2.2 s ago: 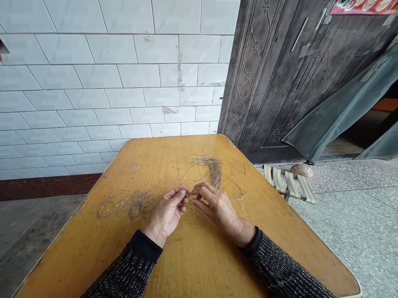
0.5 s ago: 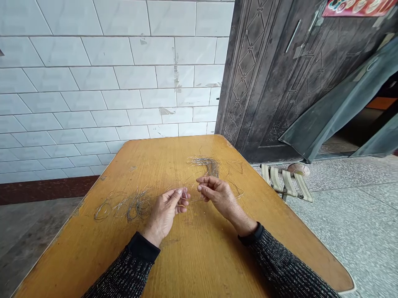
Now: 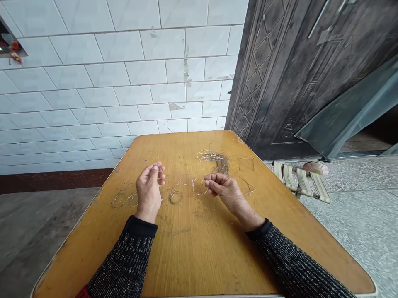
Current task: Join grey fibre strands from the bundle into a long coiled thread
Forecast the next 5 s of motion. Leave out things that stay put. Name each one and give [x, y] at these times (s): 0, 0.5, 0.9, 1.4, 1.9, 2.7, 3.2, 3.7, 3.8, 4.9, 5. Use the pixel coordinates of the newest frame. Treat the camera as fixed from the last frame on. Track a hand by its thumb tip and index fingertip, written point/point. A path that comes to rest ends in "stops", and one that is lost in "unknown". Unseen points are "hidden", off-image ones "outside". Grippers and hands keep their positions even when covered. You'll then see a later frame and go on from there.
looped grey fibre strand: [199, 187] [175, 191] stops
thin pale grey fibre strand: [248, 194] [248, 194] [248, 194] [248, 194] [233, 193] [237, 171] [248, 153] [192, 183] [195, 186] [194, 182] [194, 182]
left hand: [161, 167]/[163, 166] [157, 169]/[160, 168] [163, 171]/[166, 170] [182, 179]/[185, 179] [184, 182]/[187, 182] [186, 183]/[188, 183] [189, 185]/[192, 185] [200, 191]/[205, 190] [196, 187]/[200, 190] [196, 187]/[196, 187] [195, 186]/[195, 185]
right hand: [203, 181]/[205, 181] [178, 189]/[180, 190] [189, 189]/[188, 191] [242, 182]/[241, 184] [255, 188]/[248, 187] [254, 175]/[247, 175] [254, 162]/[253, 163] [205, 193]/[206, 198] [203, 192]/[201, 196] [214, 178]/[210, 178] [214, 178]/[210, 177]

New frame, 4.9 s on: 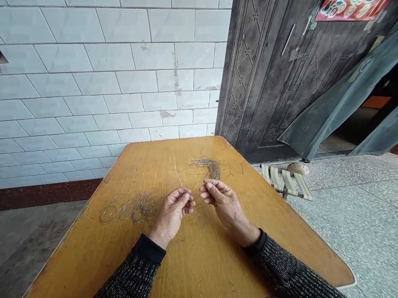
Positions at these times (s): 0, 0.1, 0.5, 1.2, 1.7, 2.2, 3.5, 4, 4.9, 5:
thin pale grey fibre strand: [188, 190] [188, 191] [188, 189] [193, 188] [192, 190] [194, 199] [199, 202] [203, 205] [195, 200] [195, 200]
left hand: [191, 194]/[190, 195] [190, 193]/[189, 193] [186, 192]/[187, 190] [188, 193]/[191, 190] [190, 195]/[195, 187] [192, 198]/[200, 192] [197, 211]/[205, 210] [200, 209]/[201, 210] [193, 201]/[192, 200] [193, 202]/[192, 199]
right hand: [207, 185]/[204, 185] [207, 184]/[203, 183] [203, 188]/[197, 184] [200, 192]/[198, 181] [204, 197]/[195, 192] [203, 199]/[192, 197] [201, 198]/[198, 200] [199, 199]/[199, 198] [204, 189]/[204, 202] [204, 189]/[204, 202]

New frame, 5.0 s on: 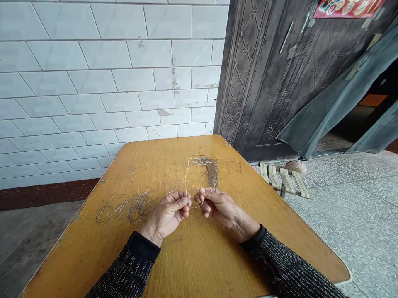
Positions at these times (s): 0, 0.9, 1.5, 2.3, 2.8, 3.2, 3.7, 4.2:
left hand: [190, 201]/[189, 199] [186, 194]/[185, 193] [187, 195]/[186, 194] [187, 195]/[185, 195] [193, 201]/[193, 200] stops
right hand: [201, 188]/[201, 201] [197, 195]/[197, 201] [198, 195]/[191, 200] [193, 199]/[193, 205] [201, 196]/[192, 190] [199, 195]/[195, 185] [200, 192]/[199, 184] [200, 191]/[201, 185]

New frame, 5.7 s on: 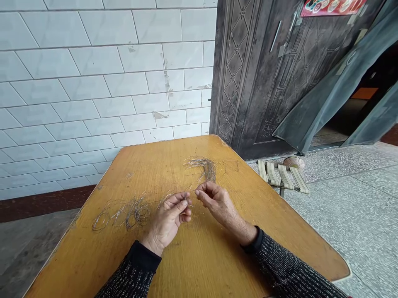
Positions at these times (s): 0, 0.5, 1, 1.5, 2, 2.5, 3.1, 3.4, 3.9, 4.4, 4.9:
thin pale grey fibre strand: [193, 199] [192, 201] [193, 204] [190, 195] [192, 198] [193, 200] [193, 210] [195, 209] [196, 208] [187, 202] [187, 201]
left hand: [189, 203]/[189, 196] [187, 198]/[191, 197] [192, 202]/[196, 208] [187, 199]/[188, 204] [189, 201]/[189, 206] [190, 203]/[189, 205] [191, 205]/[190, 212] [192, 204]/[189, 209] [191, 203]/[190, 207] [178, 193]/[178, 195] [179, 194]/[180, 194]
right hand: [197, 190]/[199, 197] [197, 195]/[198, 201] [197, 194]/[200, 202] [202, 190]/[200, 192] [197, 190]/[196, 191] [194, 198]/[195, 189] [191, 206]/[192, 199] [195, 193]/[195, 196] [198, 192]/[197, 191] [197, 192]/[198, 195] [189, 202]/[192, 205]

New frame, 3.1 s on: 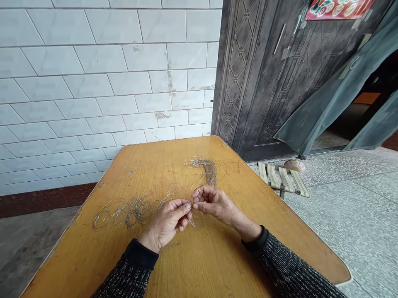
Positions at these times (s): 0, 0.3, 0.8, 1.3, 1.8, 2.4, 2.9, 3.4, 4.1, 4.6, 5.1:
thin pale grey fibre strand: [194, 209] [196, 209] [197, 208] [188, 201] [188, 201] [188, 197] [189, 196] [187, 197] [186, 199] [196, 203] [195, 204]
left hand: [193, 205]/[191, 211] [193, 204]/[190, 209] [193, 203]/[191, 206] [179, 193]/[179, 195] [181, 193]/[181, 194] [187, 200]/[187, 199] [187, 196]/[192, 205] [184, 197]/[184, 200] [180, 196]/[183, 203] [192, 203]/[192, 206] [193, 203]/[192, 210]
right hand: [193, 206]/[194, 199] [197, 193]/[196, 196] [199, 192]/[199, 191] [198, 192]/[199, 195] [190, 202]/[193, 205] [193, 195]/[193, 204] [193, 195]/[194, 206] [191, 202]/[189, 199] [192, 202]/[190, 206] [197, 196]/[197, 200] [201, 197]/[196, 202]

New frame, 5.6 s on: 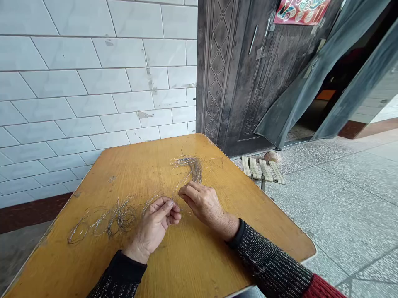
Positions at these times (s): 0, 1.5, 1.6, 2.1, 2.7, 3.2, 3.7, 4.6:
thin pale grey fibre strand: [178, 201] [181, 209] [181, 209] [182, 211] [183, 210] [182, 209] [181, 208] [183, 194]
left hand: [174, 203]/[172, 208] [177, 208]/[175, 209] [177, 209]/[175, 210] [179, 212]/[176, 215] [180, 213]/[175, 215] [178, 210]/[174, 215] [178, 210]/[174, 215] [169, 201]/[167, 206]
right hand: [181, 194]/[179, 198] [180, 195]/[177, 196] [180, 197]/[178, 198] [182, 205]/[183, 207] [182, 204]/[184, 209] [182, 196]/[186, 200] [182, 195]/[180, 203] [196, 176]/[192, 183]

